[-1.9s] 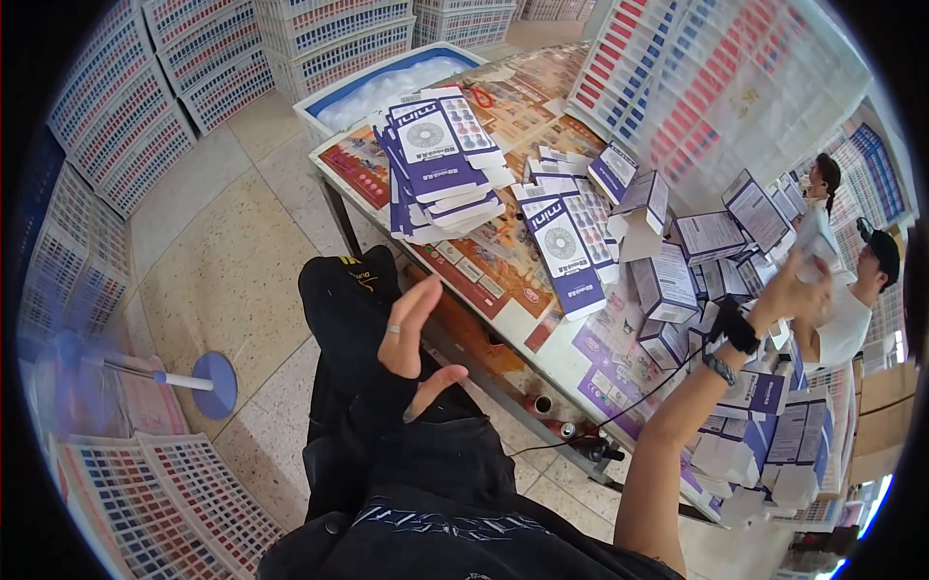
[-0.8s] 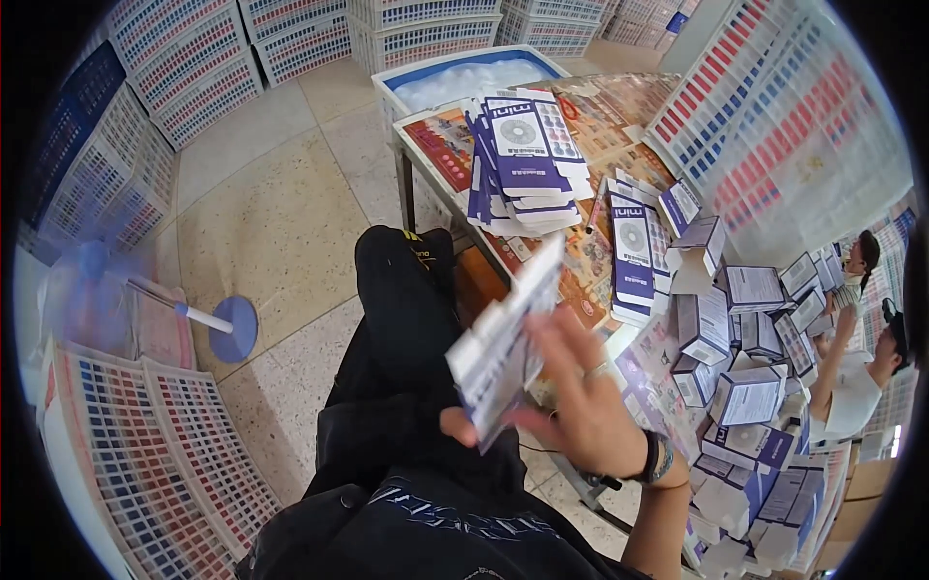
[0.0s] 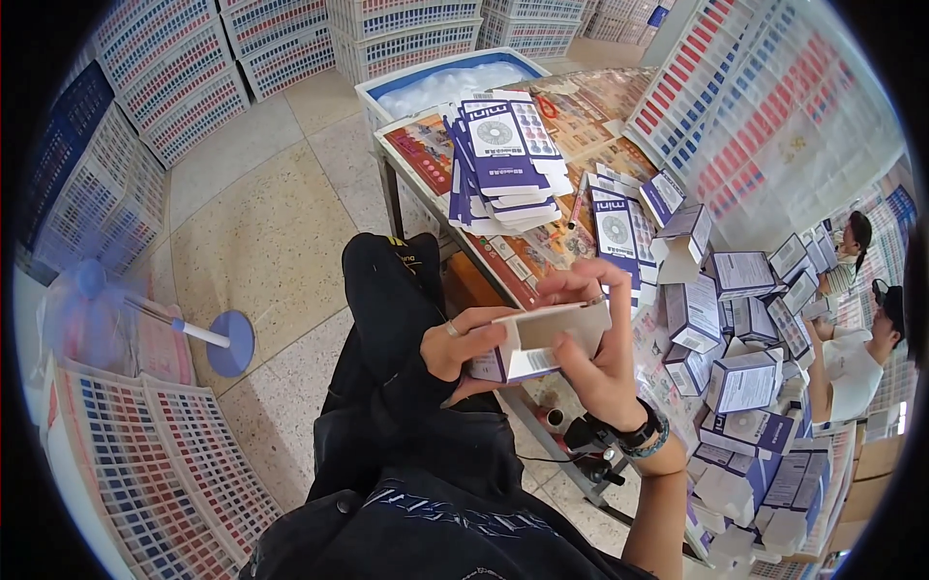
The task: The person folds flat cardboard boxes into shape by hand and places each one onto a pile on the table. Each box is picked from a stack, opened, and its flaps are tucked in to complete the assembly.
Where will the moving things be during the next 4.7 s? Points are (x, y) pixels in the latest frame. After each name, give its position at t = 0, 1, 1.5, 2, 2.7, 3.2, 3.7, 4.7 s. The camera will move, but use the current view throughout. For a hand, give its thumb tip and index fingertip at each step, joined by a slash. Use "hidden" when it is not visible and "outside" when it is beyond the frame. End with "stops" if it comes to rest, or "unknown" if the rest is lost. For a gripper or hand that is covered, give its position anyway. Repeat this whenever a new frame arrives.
purple and white mini fan box: (534, 342) (513, 340) (839, 291) (788, 301) hidden hidden hidden hidden
purple and white mini fan box: (620, 239) (620, 239) (620, 239) (625, 234) (487, 317) (524, 348) (537, 350) (509, 341)
left hand: (511, 381)/(511, 322) (505, 385)/(471, 319) (505, 351)/(489, 266) unknown
right hand: (560, 327)/(577, 264) (518, 401)/(515, 327) (830, 295)/(842, 304) (590, 258)/(620, 237) (500, 433)/(485, 370) (522, 387)/(553, 311) (550, 341)/(566, 269) (522, 396)/(512, 323)

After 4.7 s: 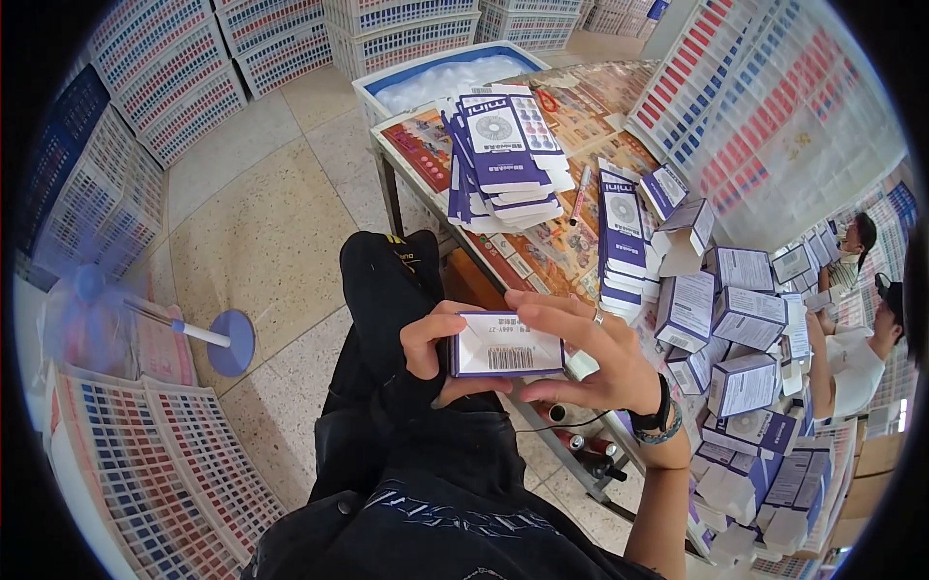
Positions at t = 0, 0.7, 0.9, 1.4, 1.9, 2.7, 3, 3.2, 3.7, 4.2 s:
purple and white mini fan box: (508, 345) (803, 273) (752, 319) stops
purple and white mini fan box: (626, 219) (626, 219) (626, 219) (630, 203) (484, 328) (508, 348) (532, 344) (518, 357) (520, 348) (519, 342)
left hand: (512, 391)/(461, 326) (533, 379)/(526, 292) (531, 382)/(529, 297) (527, 378)/(523, 290) (367, 390)/(481, 289) (492, 388)/(490, 286) (516, 380)/(501, 311) (515, 378)/(492, 339) (506, 380)/(478, 329) (502, 389)/(466, 330)
right hand: (522, 400)/(511, 327) (754, 233)/(777, 224) (601, 242)/(630, 208) (620, 252)/(633, 221) (501, 423)/(498, 353) (558, 358)/(569, 323) (560, 323)/(583, 266) (575, 325)/(579, 252) (535, 387)/(523, 318) (525, 394)/(511, 336)

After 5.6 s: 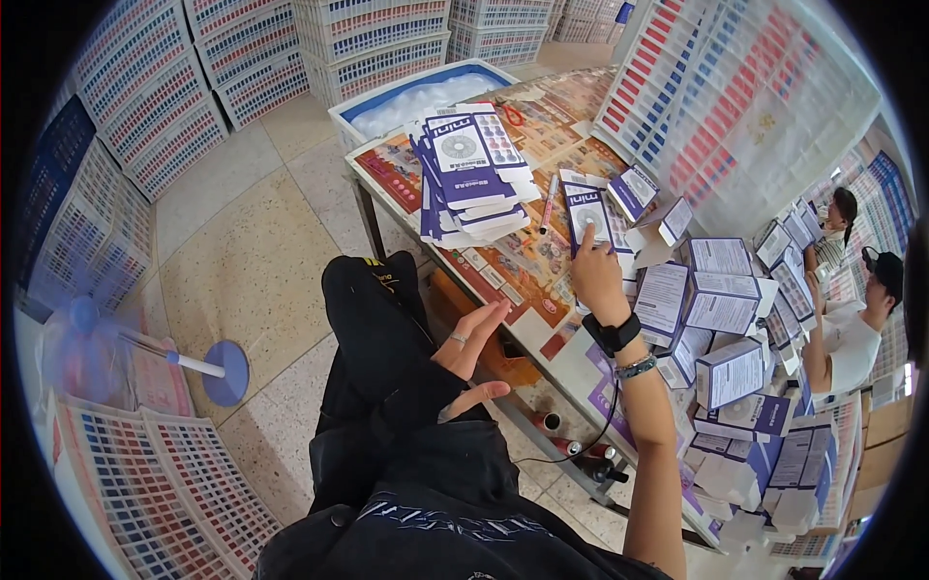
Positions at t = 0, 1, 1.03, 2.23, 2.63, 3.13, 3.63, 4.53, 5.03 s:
purple and white mini fan box: (594, 228) (496, 339) (493, 343) (482, 361) (469, 347) (476, 346) (488, 343) (776, 267) (776, 267)
purple and white mini fan box: hidden (587, 235) (587, 235) (587, 235) (587, 235) (587, 235) (587, 235) (598, 226) (615, 205)
small stack of flat box blanks: (598, 252) (598, 252) (598, 252) (598, 252) (598, 252) (598, 252) (598, 252) (598, 252) (605, 226)
left hand: (514, 392)/(501, 303) (430, 369)/(503, 324) (429, 372)/(502, 324) (498, 387)/(459, 348) (495, 382)/(437, 335) (503, 388)/(441, 339) (501, 366)/(432, 308) (510, 370)/(487, 293) (505, 372)/(487, 296)
right hand: (579, 268)/(597, 230) (492, 376)/(541, 255) (491, 377)/(540, 253) (546, 330)/(531, 271) (490, 393)/(478, 335) (493, 389)/(482, 331) (505, 376)/(498, 320) (572, 253)/(610, 227) (607, 256)/(621, 207)

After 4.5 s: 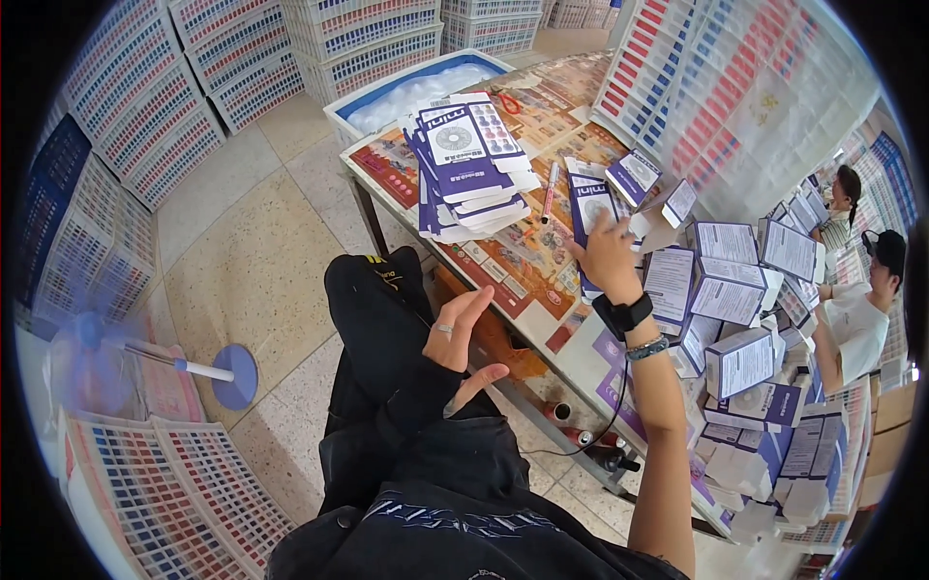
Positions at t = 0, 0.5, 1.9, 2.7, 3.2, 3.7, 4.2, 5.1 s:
purple and white mini fan box: (597, 212) (613, 190) (566, 272) (482, 288) (498, 329) (493, 358) (519, 339) (480, 346)
small stack of flat box blanks: (595, 246) (605, 215) (545, 283) (572, 298) stops
left hand: (511, 366)/(483, 289) (506, 368)/(484, 292) (551, 395)/(547, 321) (504, 351)/(521, 288) (471, 377)/(492, 302) (455, 392)/(476, 306) (490, 382)/(491, 313) (483, 389)/(442, 340)
right hand: (571, 241)/(609, 213) (607, 243)/(619, 192) (575, 346)/(577, 276) (535, 419)/(500, 363) (488, 397)/(538, 236) (498, 442)/(510, 306) (538, 338)/(559, 263) (492, 404)/(474, 340)

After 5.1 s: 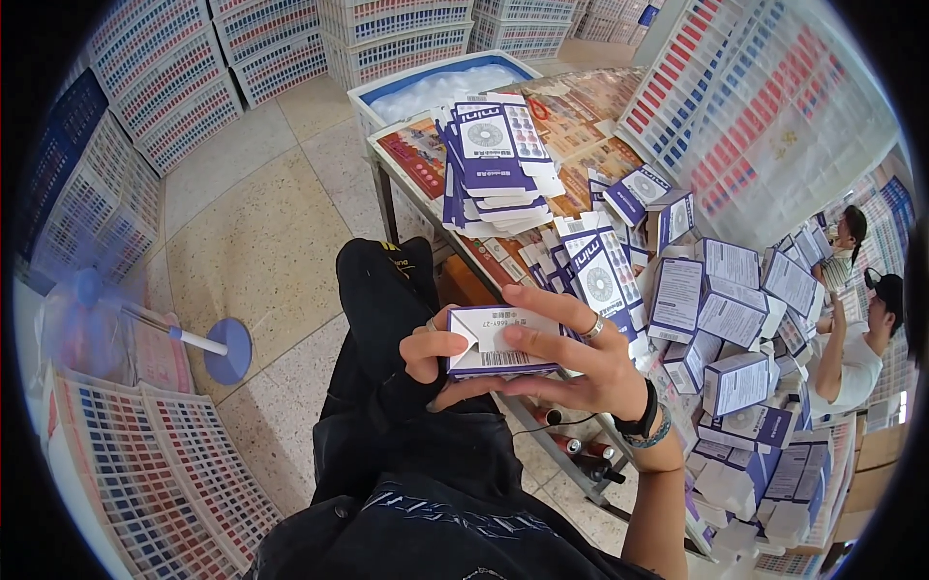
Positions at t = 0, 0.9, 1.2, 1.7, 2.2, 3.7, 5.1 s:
purple and white mini fan box: (502, 341) (698, 251) (827, 271) hidden hidden hidden hidden
purple and white mini fan box: (602, 280) (602, 280) (602, 280) (602, 280) (602, 280) (600, 282) (582, 284)
left hand: (496, 384)/(464, 331) (500, 367)/(456, 267) (512, 366)/(523, 322) (524, 377)/(540, 343) (531, 370)/(548, 341) (469, 300)/(519, 304) (494, 312)/(528, 315)
right hand: (511, 397)/(507, 332) (715, 325)/(757, 324) (824, 287)/(833, 288) (463, 382)/(464, 362) (482, 412)/(527, 415) (558, 307)/(582, 261) (580, 297)/(623, 219)

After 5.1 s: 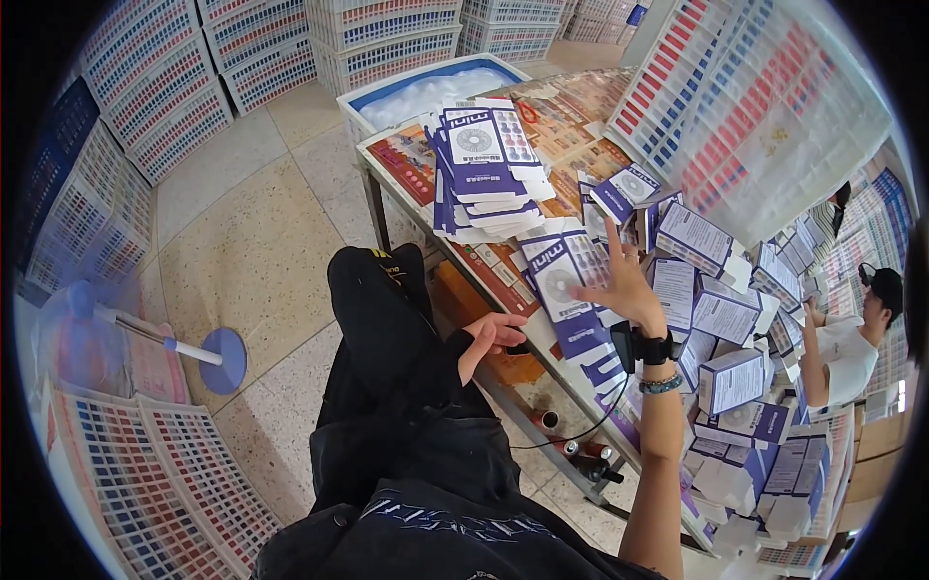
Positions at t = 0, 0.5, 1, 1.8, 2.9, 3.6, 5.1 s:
purple and white mini fan box: (573, 287) (536, 324) (493, 360) (513, 359) (510, 354) (513, 360) hidden
left hand: (486, 318)/(520, 319) (512, 342)/(510, 320) (456, 422)/(508, 304) (480, 405)/(487, 301) (507, 390)/(489, 355) (503, 400)/(471, 348) (521, 362)/(514, 306)
right hand: (572, 299)/(613, 221) (535, 373)/(565, 299) (505, 374)/(546, 257) (549, 350)/(555, 332) (531, 355)/(517, 318) (524, 403)/(512, 349) (541, 311)/(571, 253)

